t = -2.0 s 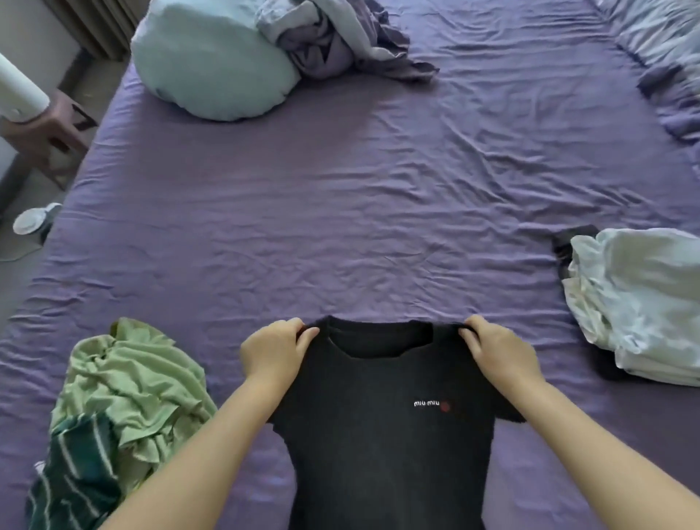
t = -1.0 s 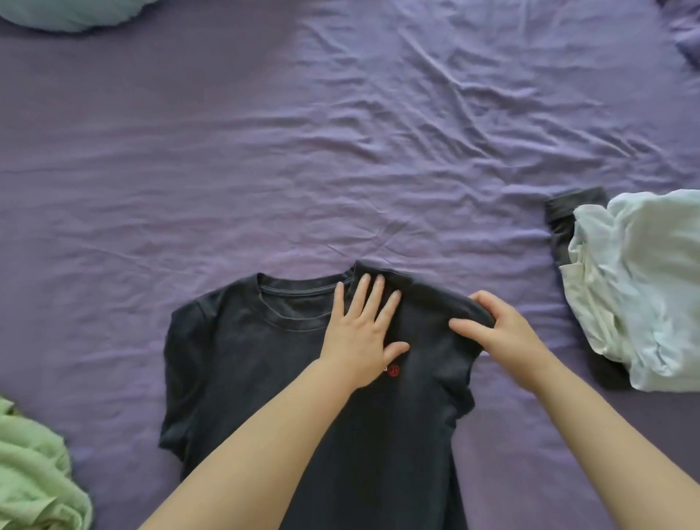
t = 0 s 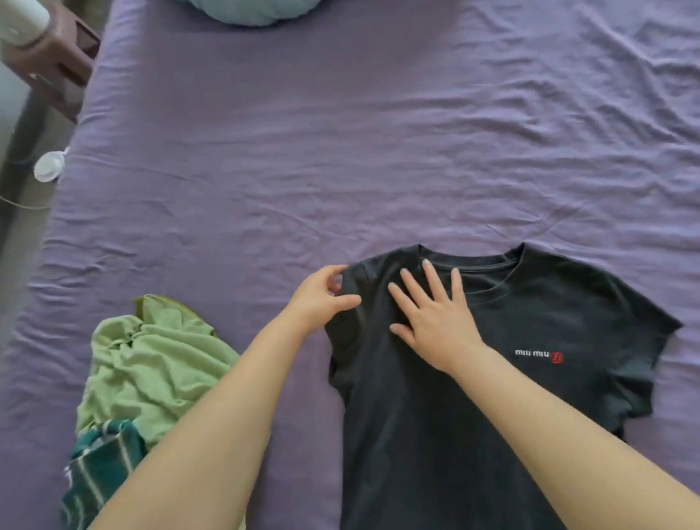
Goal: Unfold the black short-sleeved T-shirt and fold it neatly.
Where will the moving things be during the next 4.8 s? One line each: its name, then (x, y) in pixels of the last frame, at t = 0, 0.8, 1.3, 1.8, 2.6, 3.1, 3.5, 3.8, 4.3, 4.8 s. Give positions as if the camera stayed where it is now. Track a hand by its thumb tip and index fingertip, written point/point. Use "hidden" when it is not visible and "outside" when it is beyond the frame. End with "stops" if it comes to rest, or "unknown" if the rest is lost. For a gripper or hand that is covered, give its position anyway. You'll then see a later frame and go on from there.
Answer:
black T-shirt: (470, 426) (481, 423) (482, 437) (486, 461) (482, 453) (481, 454) (484, 477) (481, 463) (478, 458) (478, 466)
left hand: (361, 301)/(355, 277) (318, 307)/(302, 276) (376, 481)/(354, 462) outside outside outside outside outside outside outside
right hand: (389, 322)/(391, 278) (350, 354)/(360, 296) outside/(445, 476) outside outside outside outside outside outside outside

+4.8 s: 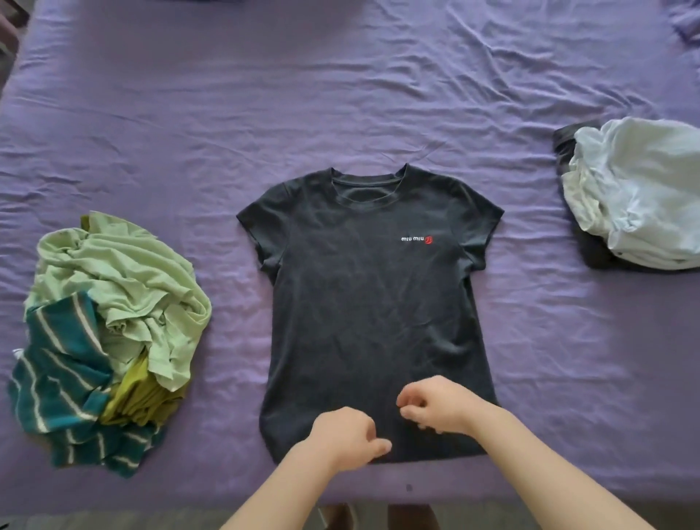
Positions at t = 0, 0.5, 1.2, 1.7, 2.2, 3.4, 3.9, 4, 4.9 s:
black T-shirt: (374, 311) (372, 290) (382, 285) (373, 292) (372, 277) (381, 296) (381, 306) (380, 303) (379, 274)
left hand: (388, 439)/(367, 445) (444, 275)/(446, 236) (404, 222)/(397, 184) (279, 218)/(243, 201) (259, 206)/(249, 209) (364, 226)/(349, 196) (381, 430)/(376, 388) (375, 480)/(374, 451) (311, 296)/(319, 295)
right hand: (402, 409)/(398, 410) (472, 238)/(490, 220) (435, 227)/(438, 202) (332, 242)/(336, 215) (294, 245)/(304, 211) (426, 242)/(433, 213) (417, 442)/(408, 402) (417, 472)/(405, 446) (432, 285)/(431, 283)

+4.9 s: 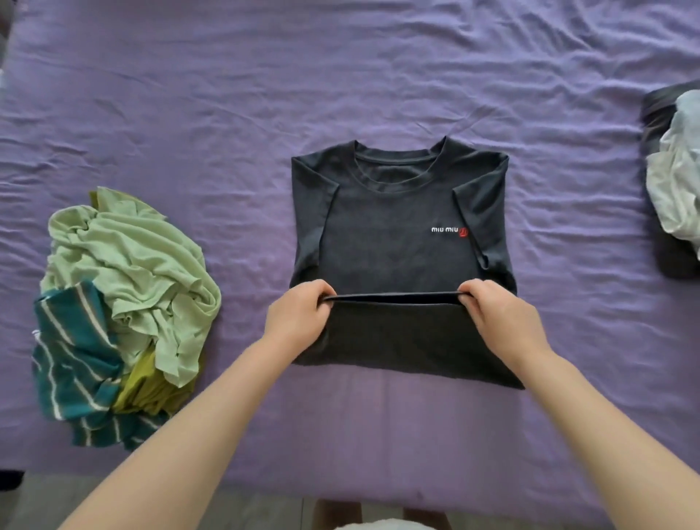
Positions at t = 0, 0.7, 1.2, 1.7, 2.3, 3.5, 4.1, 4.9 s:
black T-shirt: (401, 273) (402, 227) (404, 228) (389, 222) (338, 202) (528, 202) outside outside
left hand: (324, 294)/(333, 292) (306, 150)/(305, 149) (404, 235)/(398, 207) (449, 242)/(451, 203) (286, 154)/(326, 174) (488, 160)/(488, 157) outside outside/(679, 198)
right hand: (462, 291)/(461, 288) (487, 155)/(489, 145) (479, 206)/(516, 178) (475, 218)/(484, 192) (294, 230)/(316, 173) (588, 175)/(593, 151) outside outside

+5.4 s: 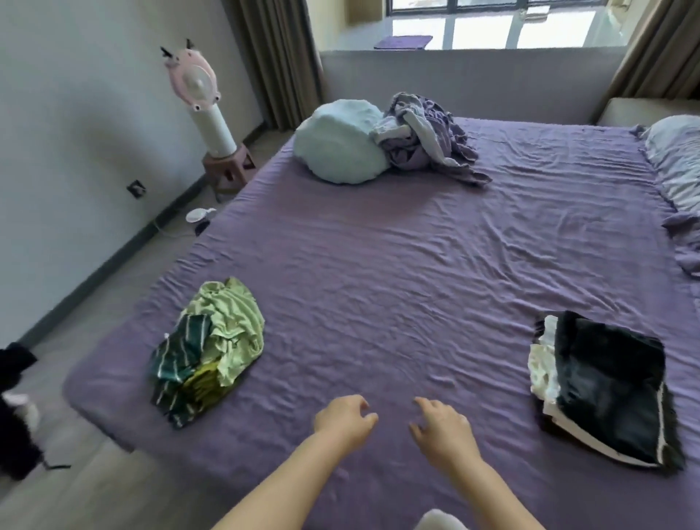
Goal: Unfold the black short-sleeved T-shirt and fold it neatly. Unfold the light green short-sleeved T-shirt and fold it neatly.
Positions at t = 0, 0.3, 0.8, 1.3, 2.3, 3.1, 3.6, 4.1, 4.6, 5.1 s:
light green T-shirt: (230, 322) (230, 322) (230, 322) (230, 322) (214, 291) (190, 202) (254, 218) (299, 269) (343, 293) (321, 306)
left hand: (376, 408)/(366, 400) (224, 466)/(223, 458) (43, 520)/(54, 515) (98, 411)/(107, 412) (165, 268)/(173, 259) (101, 79)/(93, 83) (103, 21)/(112, 41) (186, 51)/(165, 38) (259, 181)/(256, 197) (231, 248)/(249, 223)
right hand: (408, 417)/(411, 393) (283, 452)/(292, 431) (137, 484)/(153, 461) (168, 384)/(179, 382) (178, 222)/(172, 217) (140, 137)/(149, 125) (234, 148)/(231, 146) (311, 139)/(305, 144) (279, 154)/(293, 137) (299, 146)/(285, 158)

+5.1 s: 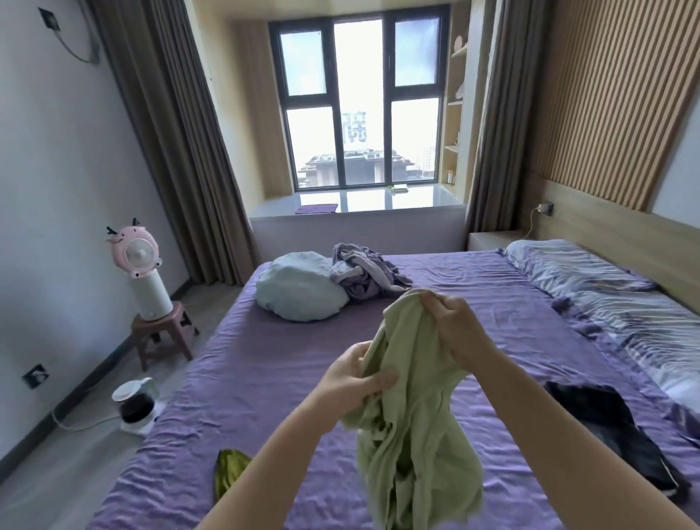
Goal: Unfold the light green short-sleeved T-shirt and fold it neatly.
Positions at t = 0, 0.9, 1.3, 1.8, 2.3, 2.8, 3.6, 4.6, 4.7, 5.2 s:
light green T-shirt: (418, 421) (387, 408) (368, 402) (346, 388) (359, 388) (357, 409) (341, 407) (349, 424) (361, 426) (417, 429)
left hand: (393, 373)/(387, 353) (382, 366)/(373, 354) (371, 276)/(351, 278) (328, 265)/(310, 260) (369, 309)/(358, 302) (353, 307)/(334, 287) (262, 310)/(275, 300) (285, 351)/(284, 334) (288, 360)/(291, 342) (290, 286)/(296, 289)
right hand: (424, 291)/(410, 301) (386, 276)/(401, 280) (391, 306)/(391, 308) (399, 312)/(397, 323) (375, 316)/(384, 309) (374, 340)/(370, 334) (409, 318)/(410, 315) (481, 288)/(479, 292) (491, 289)/(489, 293) (517, 327)/(517, 327)

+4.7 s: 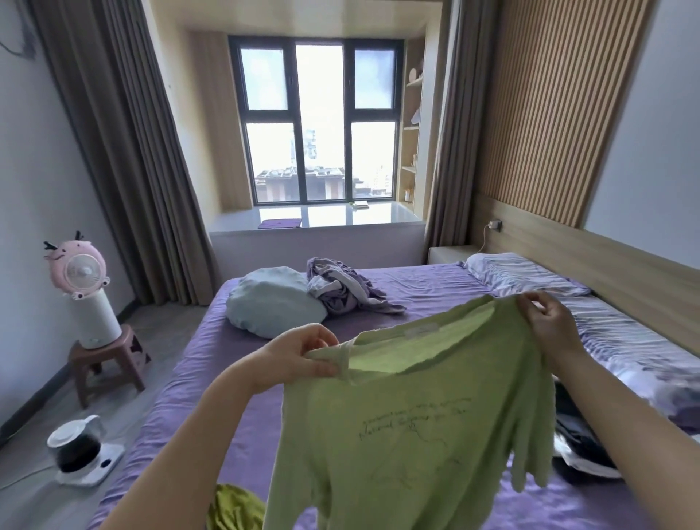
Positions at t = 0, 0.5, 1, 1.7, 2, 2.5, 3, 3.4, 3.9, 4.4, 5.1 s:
light green T-shirt: (416, 432) (476, 429) (570, 416) outside outside (415, 487) (408, 462) (411, 465) (420, 462) (415, 456) (418, 450)
left hand: (340, 372)/(339, 353) (339, 297)/(343, 299) (403, 200)/(392, 212) (382, 449)/(380, 458) (365, 454)/(366, 458) (353, 420)/(353, 425) (346, 396)/(343, 399) (397, 416)/(399, 406) (460, 416)/(460, 411) (462, 410)/(461, 406) (497, 444)/(491, 427)
right hand: (516, 293)/(513, 297) (549, 326)/(549, 326) (683, 234)/(665, 244) (520, 451)/(522, 456) (477, 454)/(476, 454) (450, 419)/(450, 421) (436, 393)/(436, 394) (452, 422)/(453, 409) (474, 423)/(479, 424) (495, 441)/(501, 433) (504, 440)/(501, 423)

